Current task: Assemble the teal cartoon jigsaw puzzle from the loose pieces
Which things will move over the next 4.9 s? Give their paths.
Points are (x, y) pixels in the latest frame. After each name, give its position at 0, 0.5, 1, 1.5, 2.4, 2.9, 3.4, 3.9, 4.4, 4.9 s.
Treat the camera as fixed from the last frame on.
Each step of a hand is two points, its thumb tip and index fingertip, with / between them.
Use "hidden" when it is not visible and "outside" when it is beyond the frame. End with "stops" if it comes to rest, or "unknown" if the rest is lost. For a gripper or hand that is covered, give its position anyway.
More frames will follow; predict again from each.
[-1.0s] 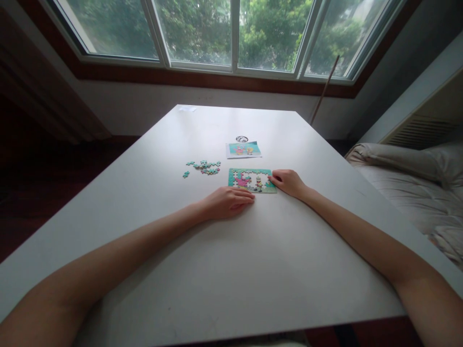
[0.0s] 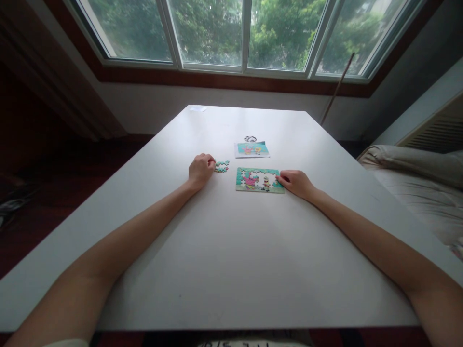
teal jigsaw piece with dark markings: hidden hidden hidden hidden (218, 165) (218, 164) (231, 167) (244, 176) (249, 181) (257, 187)
left hand: (210, 163)/(214, 165) (215, 168)/(219, 161) (217, 167)/(221, 157) (215, 165)/(221, 159) (217, 163)/(221, 159) (218, 164)/(222, 161) (237, 166)/(233, 160) (244, 172)/(240, 166) (249, 180)/(246, 172) (258, 187)/(254, 184)
right hand: (277, 178)/(284, 184) (278, 178)/(285, 184) (278, 178)/(285, 184) (277, 178)/(285, 184) (277, 178)/(285, 184) (277, 178)/(285, 184) (277, 177)/(285, 184) (278, 177)/(285, 183) (279, 174)/(286, 181) (261, 191)/(259, 191)

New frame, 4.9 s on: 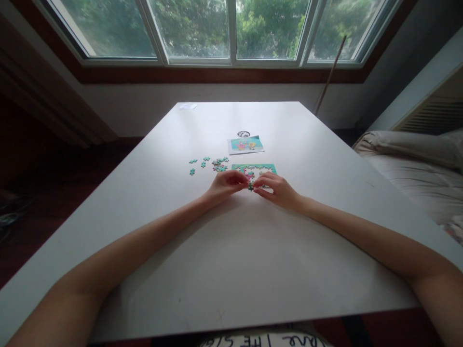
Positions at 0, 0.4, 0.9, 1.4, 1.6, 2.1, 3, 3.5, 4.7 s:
teal jigsaw piece with dark markings: (250, 186) (256, 187) (262, 182) stops
left hand: (251, 187)/(247, 183) (252, 188)/(252, 188) (253, 202)/(264, 199) (253, 201)/(263, 199) (253, 201)/(263, 199) (254, 201)/(263, 198) (254, 201)/(264, 198) (255, 200)/(262, 188) (246, 191)/(252, 189)
right hand: (255, 190)/(253, 190) (258, 185)/(256, 185) (264, 176)/(262, 176) (262, 177)/(260, 178) (261, 177)/(259, 177) (261, 177)/(259, 177) (266, 176)/(260, 179) (266, 175)/(260, 179) (268, 177)/(260, 183)

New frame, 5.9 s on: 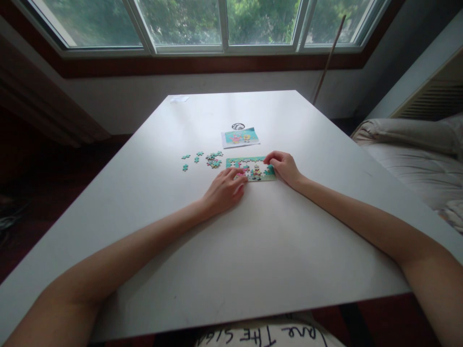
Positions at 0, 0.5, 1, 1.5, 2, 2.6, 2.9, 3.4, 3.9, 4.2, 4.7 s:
left hand: (242, 186)/(247, 183) (242, 186)/(247, 183) (242, 186)/(247, 182) (242, 186)/(247, 182) (242, 186)/(249, 181) (243, 184)/(251, 173) (219, 166)/(224, 156) (214, 168)/(218, 161) (216, 165)/(218, 158) (214, 165)/(219, 156) (209, 162)/(213, 161)
right hand: (272, 163)/(265, 163) (271, 163)/(264, 164) (271, 163)/(264, 164) (269, 164)/(262, 166) (261, 173)/(253, 174) (261, 171)/(254, 174) stops

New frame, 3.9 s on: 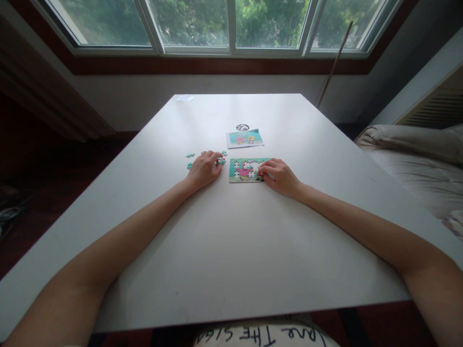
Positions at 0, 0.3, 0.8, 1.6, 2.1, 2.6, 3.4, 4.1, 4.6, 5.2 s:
yellow and teal jigsaw piece: hidden hidden hidden hidden hidden hidden hidden hidden (219, 159) (246, 176)
left hand: (219, 165)/(222, 158) (217, 165)/(222, 156) (213, 161)/(217, 161) (219, 163)/(224, 161) (218, 164)/(225, 159) (218, 164)/(220, 158) (218, 163)/(218, 157) (217, 163)/(218, 158) (219, 162)/(225, 158) (246, 177)/(241, 166)

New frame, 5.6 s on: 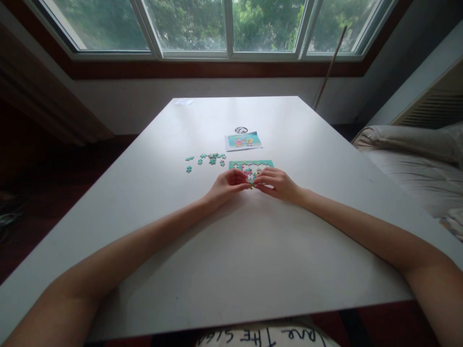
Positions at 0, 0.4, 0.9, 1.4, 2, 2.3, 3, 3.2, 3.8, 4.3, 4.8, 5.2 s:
yellow and teal jigsaw piece: (251, 184) (252, 186) (252, 189) (251, 190) (252, 193) (252, 191) (266, 173) (267, 173) stops
left hand: (253, 187)/(246, 180) (253, 188)/(250, 184) (255, 189)/(250, 186) (255, 186)/(249, 186) (255, 191)/(247, 187) (255, 187)/(251, 186) (247, 188)/(252, 187) (251, 196)/(258, 195) (252, 197)/(259, 195) (252, 197)/(259, 195) (252, 197)/(259, 196) (250, 197)/(260, 192)
right hand: (256, 187)/(255, 187) (257, 186)/(255, 187) (256, 188)/(254, 188) (256, 193)/(256, 191) (255, 197)/(254, 191) (256, 195)/(254, 191) (263, 170)/(266, 172) (265, 171)/(269, 171) (267, 170)/(267, 169) (271, 168)/(264, 171) (271, 168)/(266, 169) (273, 168)/(267, 167)

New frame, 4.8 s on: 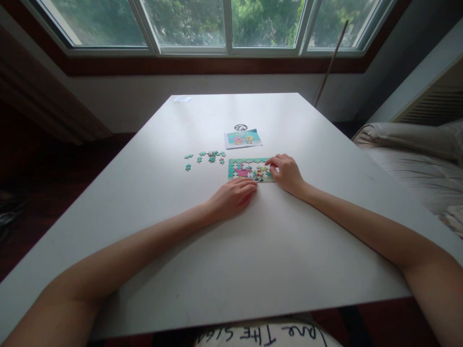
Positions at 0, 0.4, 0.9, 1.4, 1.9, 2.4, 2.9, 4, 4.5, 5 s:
left hand: (252, 195)/(259, 194) (250, 195)/(259, 190) (251, 195)/(259, 191) (251, 195)/(259, 190) (251, 195)/(259, 190) (251, 195)/(259, 190) (251, 195)/(260, 186) (209, 160)/(214, 160) (211, 155)/(215, 156) (236, 182)/(238, 181)

